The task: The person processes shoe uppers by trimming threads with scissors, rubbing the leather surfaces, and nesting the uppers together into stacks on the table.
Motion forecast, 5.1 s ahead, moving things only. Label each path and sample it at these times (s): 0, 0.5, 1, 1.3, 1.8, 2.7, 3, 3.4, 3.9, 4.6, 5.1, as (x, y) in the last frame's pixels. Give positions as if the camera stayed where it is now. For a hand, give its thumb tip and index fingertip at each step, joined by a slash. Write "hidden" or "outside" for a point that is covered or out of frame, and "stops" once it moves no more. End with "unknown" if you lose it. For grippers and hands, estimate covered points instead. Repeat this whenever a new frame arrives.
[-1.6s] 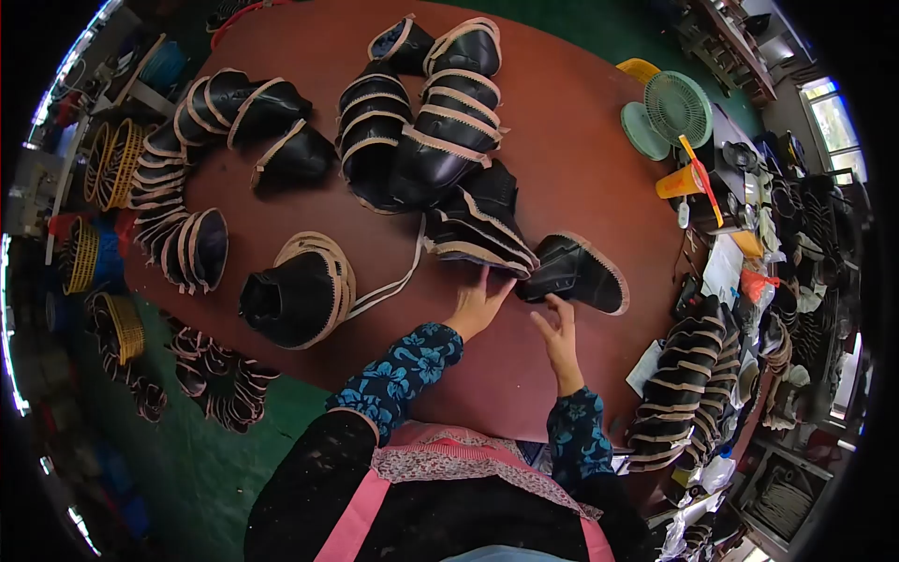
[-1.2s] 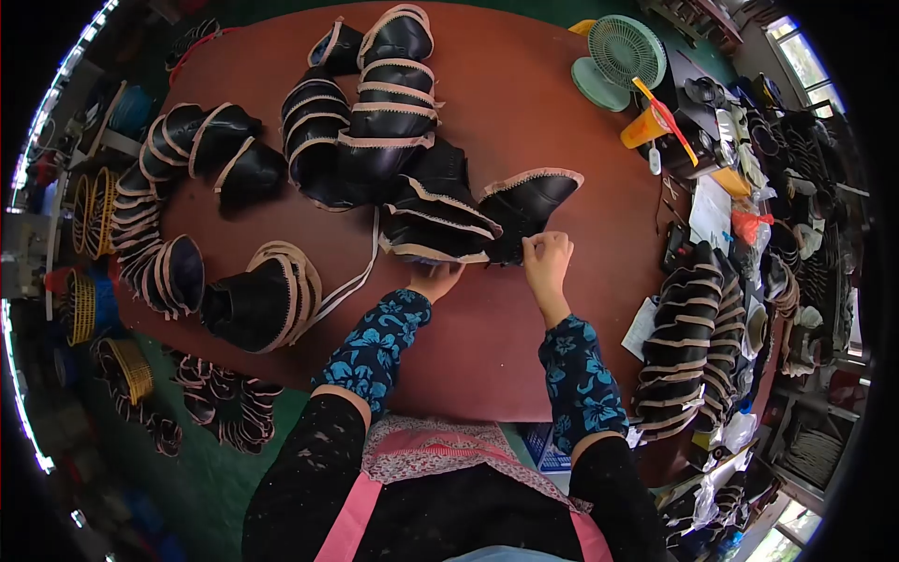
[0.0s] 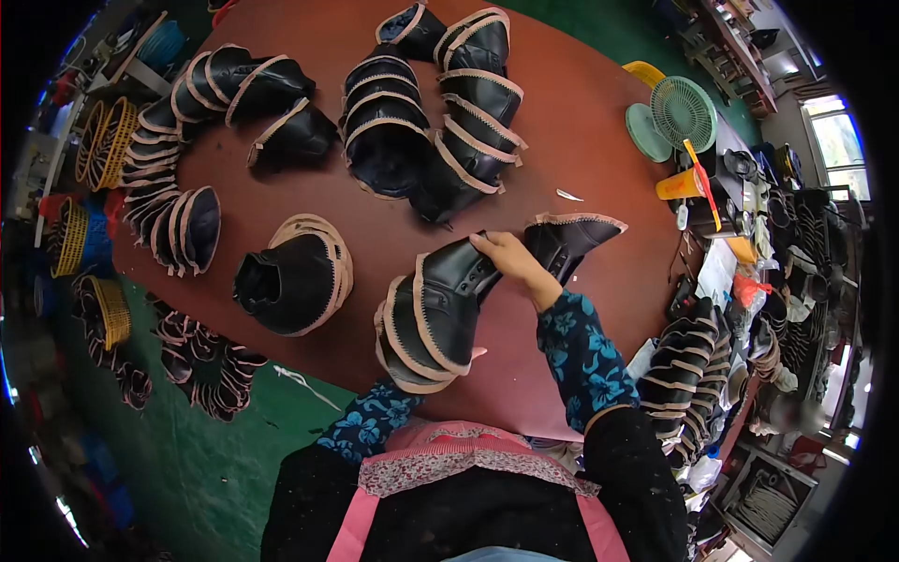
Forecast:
black leather boot upper with tan edge: (452, 295) (548, 385) (512, 393) (571, 417) (579, 427) (563, 424) (552, 433) (561, 454) (583, 434) (565, 434) (565, 434)
black leather boot upper with tan edge: (410, 334) hidden hidden hidden hidden (526, 434) (534, 443) (545, 429) (558, 411) (590, 419) (576, 404)
left hand: (477, 353)/(464, 304) (499, 353)/(510, 346) (478, 374)/(486, 372) (558, 397)/(547, 379) (538, 391)/(538, 379) (552, 432)/(561, 381) (536, 437)/(532, 406) (509, 446)/(509, 417) (518, 398)/(518, 384) (525, 389)/(531, 370) (521, 380)/(531, 372)
right hand: (473, 240)/(476, 253) (606, 450)/(578, 433) (539, 394)/(527, 388) (558, 399)/(533, 395) (576, 406)/(556, 390) (563, 405)/(535, 393) (555, 408)/(529, 398) unknown

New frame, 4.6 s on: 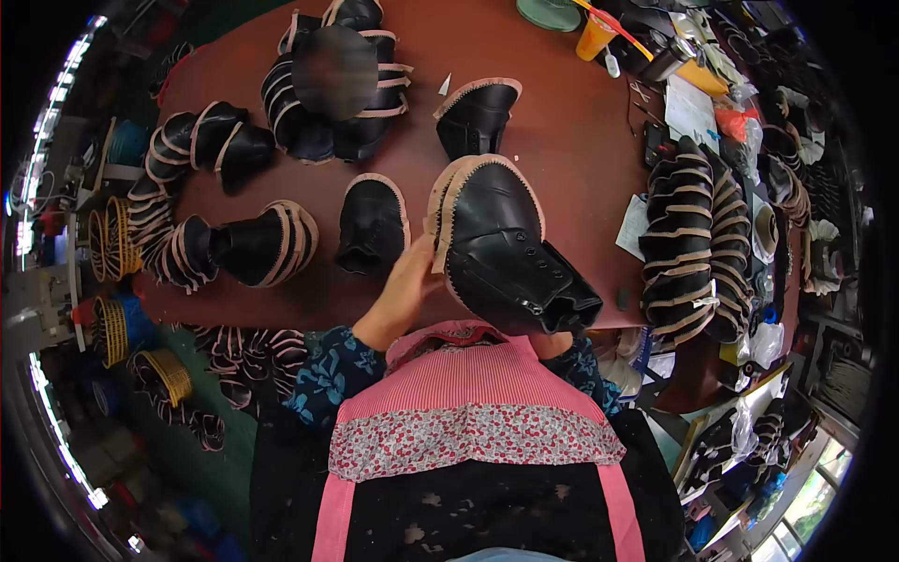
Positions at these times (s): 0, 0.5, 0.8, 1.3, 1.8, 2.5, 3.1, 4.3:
black leather boot upper with tan edge: (508, 253) (491, 244) (485, 269) (495, 267) (364, 235) (344, 216) (344, 216) hidden
black leather boot upper with tan edge: hidden hidden hidden hidden (556, 230) (483, 254) (472, 270) (352, 208)
left hand: (425, 242)/(440, 230) (428, 240)/(448, 235) (440, 256)/(404, 211) (475, 298)/(447, 284) (367, 273)/(360, 268) (415, 247)/(450, 248) (427, 273)/(399, 235) (376, 241)/(362, 232)
right hand: (543, 250)/(502, 237) (536, 260)/(511, 246) (537, 265)/(504, 254) (550, 252)/(521, 243) (601, 236)/(582, 222) (533, 241)/(490, 245) (526, 252)/(481, 240) (483, 146)/(479, 151)

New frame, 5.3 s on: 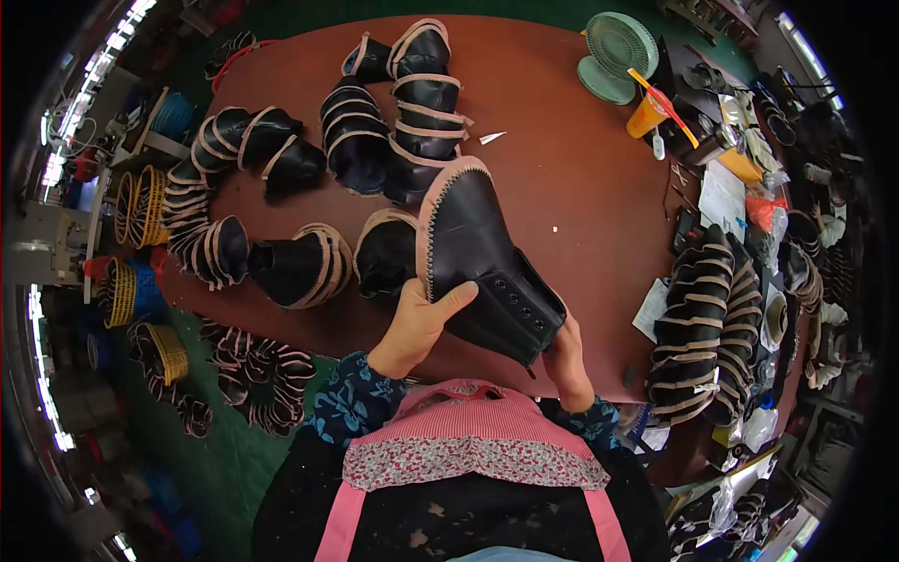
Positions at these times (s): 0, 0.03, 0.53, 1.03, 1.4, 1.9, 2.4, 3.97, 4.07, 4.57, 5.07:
black leather boot upper with tan edge: (482, 264) (485, 263) (568, 310) (555, 335) (380, 277) (388, 262) (296, 216) hidden hidden hidden hidden
nested stack of black boot uppers: (299, 267) (299, 267) (299, 267) (299, 267) (299, 267) (299, 267) (299, 267) (285, 268) (274, 274) (438, 274) (517, 254)
left hand: (469, 283)/(478, 270) (473, 282)/(483, 270) (493, 295)/(508, 280) (551, 359)/(530, 316) (373, 310)/(363, 289) (392, 308)/(382, 281) (310, 272)/(291, 229) (201, 257)/(165, 245) (190, 266)/(165, 258) (328, 257)/(363, 257) (423, 249)/(450, 266)
right hand: (558, 309)/(536, 280) (570, 312)/(541, 283) (627, 331)/(606, 313) (598, 331)/(567, 306) (533, 305)/(512, 305) (443, 261)/(426, 267) (317, 270)/(308, 243) (344, 261)/(321, 268) (322, 255)/(314, 255) (464, 267)/(477, 247) (590, 219)/(598, 223)

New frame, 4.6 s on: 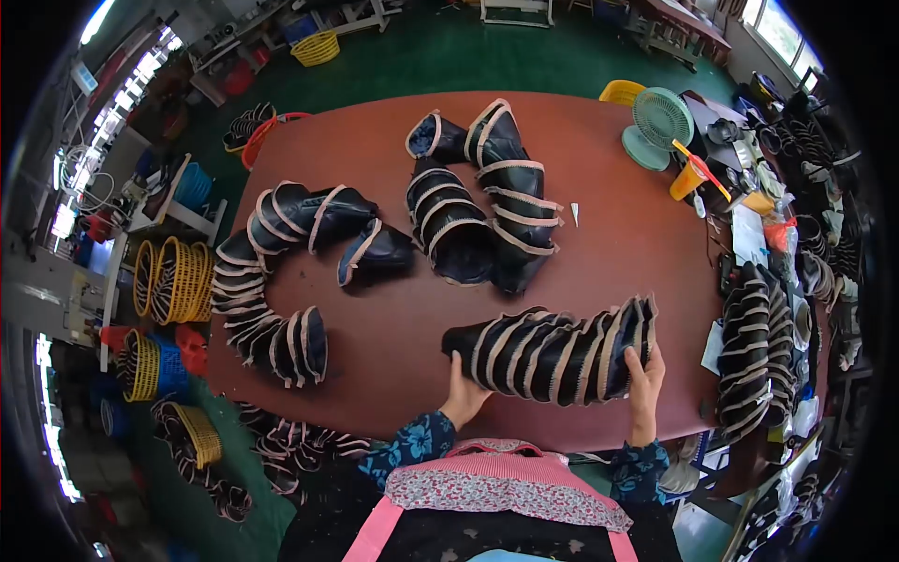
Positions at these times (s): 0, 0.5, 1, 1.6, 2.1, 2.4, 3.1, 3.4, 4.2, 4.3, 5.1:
nested stack of black boot uppers: (555, 355) (605, 327) (614, 319) (626, 307) stops
nested stack of fleece-lined boot uppers: (278, 341) (278, 341) (278, 341) (278, 341) (289, 340) (351, 338) (348, 348) (412, 350) hidden hidden hidden
black leather boot upper with eyelets: hidden hidden hidden hidden hidden (276, 338) (293, 346) (318, 360) (437, 394) (435, 393) (399, 399)
left hand: (453, 351)/(480, 348) (541, 335)/(560, 346) (510, 366)/(514, 370) (250, 373)/(229, 361) (250, 340)/(241, 322) (307, 336)/(300, 325) (280, 351)/(290, 345) (312, 397)/(304, 368) (395, 465)/(397, 465) (397, 465)/(399, 464) (343, 383)/(361, 370)
right hand: (625, 349)/(627, 330) (679, 288)/(681, 289) (657, 267)/(673, 256) (329, 389)/(328, 362) (300, 357)/(302, 351) (381, 330)/(390, 319) (376, 338)/(392, 318) (450, 355)/(452, 344) (504, 385)/(493, 374) (487, 369)/(480, 356) (464, 331)/(444, 319)

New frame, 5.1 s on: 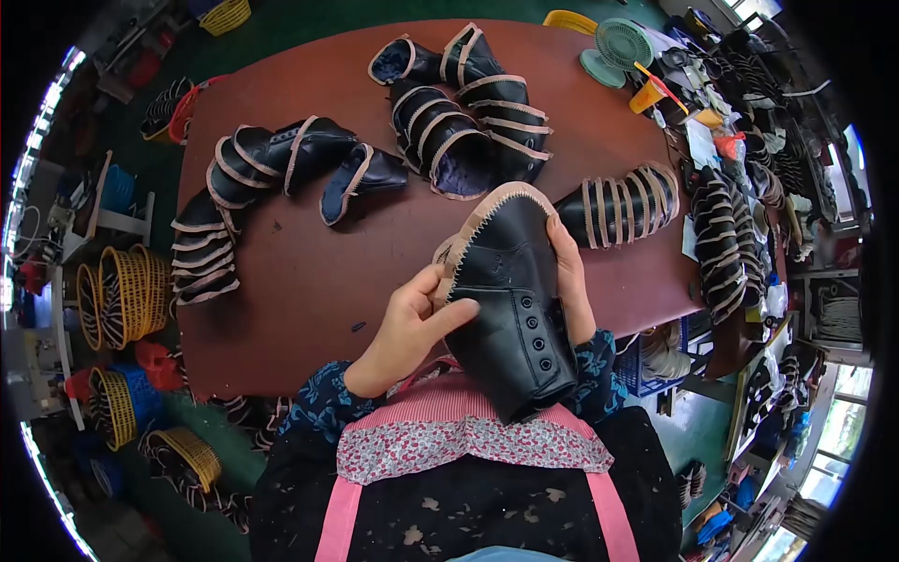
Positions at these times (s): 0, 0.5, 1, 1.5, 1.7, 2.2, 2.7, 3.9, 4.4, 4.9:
black leather boot upper with eyelets: (508, 298) (478, 304) (478, 305) (715, 284) (723, 271) (730, 257) (718, 256) (714, 236) (661, 232) (673, 263)
black-handled scissors: hidden hidden hidden hidden hidden (678, 274) (670, 268) (691, 253) (674, 288) (674, 288)
left hand: (462, 290)/(468, 273) (378, 242)/(391, 252) (349, 228)/(364, 245) (703, 211)/(694, 226) (713, 207)/(707, 221) (720, 202)/(715, 213) (702, 201)/(700, 212) (689, 184)/(686, 191) (629, 212)/(642, 208) (693, 272)/(690, 248)
right hand: (551, 215)/(517, 211) (568, 235)/(544, 217) (553, 245)/(533, 236) (677, 278)/(677, 275) (697, 297)/(703, 292) (661, 293)/(668, 291) (670, 290)/(683, 266) (687, 255)/(693, 246) (701, 265)/(681, 258) (676, 226)/(655, 221)

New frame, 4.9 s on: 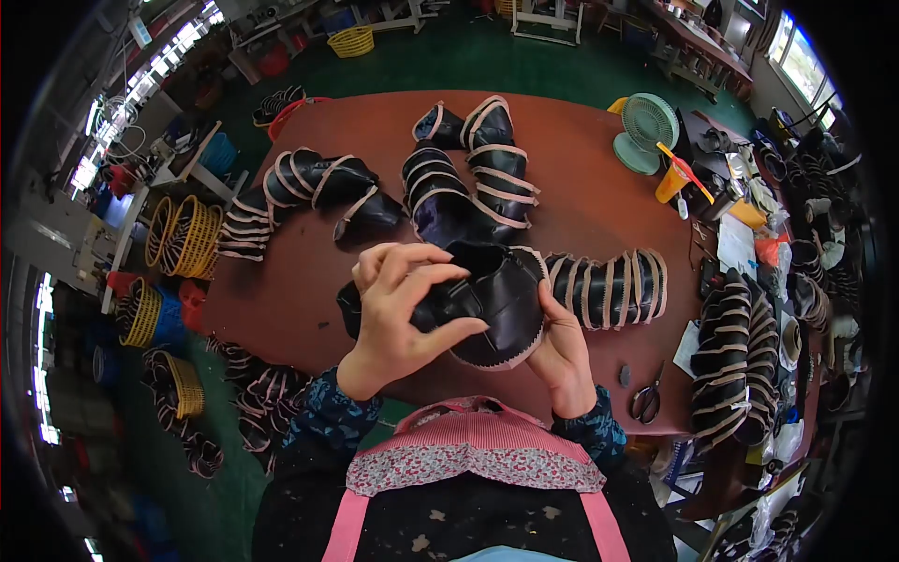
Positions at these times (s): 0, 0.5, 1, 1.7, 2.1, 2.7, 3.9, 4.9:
nested stack of fleece-lined boot uppers: (351, 306) (351, 306) (351, 306) (370, 309) (381, 310) hidden hidden hidden
black leather boot upper with eyelets: (485, 302) (281, 215) (292, 284) (292, 284) (292, 284) hidden hidden hidden
black leather boot upper with eyelets: (380, 310) (380, 310) (380, 310) (382, 303) (298, 251) (281, 290) (281, 290) hidden
black leather boot upper with eyelets: hidden hidden hidden hidden (362, 310) (335, 293) (356, 307) (288, 290)
left hand: (454, 297)/(440, 264) (277, 255)/(273, 246) (340, 316)/(336, 283) (347, 313)/(333, 270) (283, 289)/(271, 278) (330, 303)/(359, 319) (307, 312)/(297, 277) (320, 302)/(331, 301)
right hand: (547, 281)/(516, 270) (363, 376)/(358, 354) (278, 418)/(276, 416) (388, 323)/(367, 334) (395, 312)/(408, 303) (385, 330)/(381, 319) (413, 303)/(392, 295) (416, 323)/(406, 303)

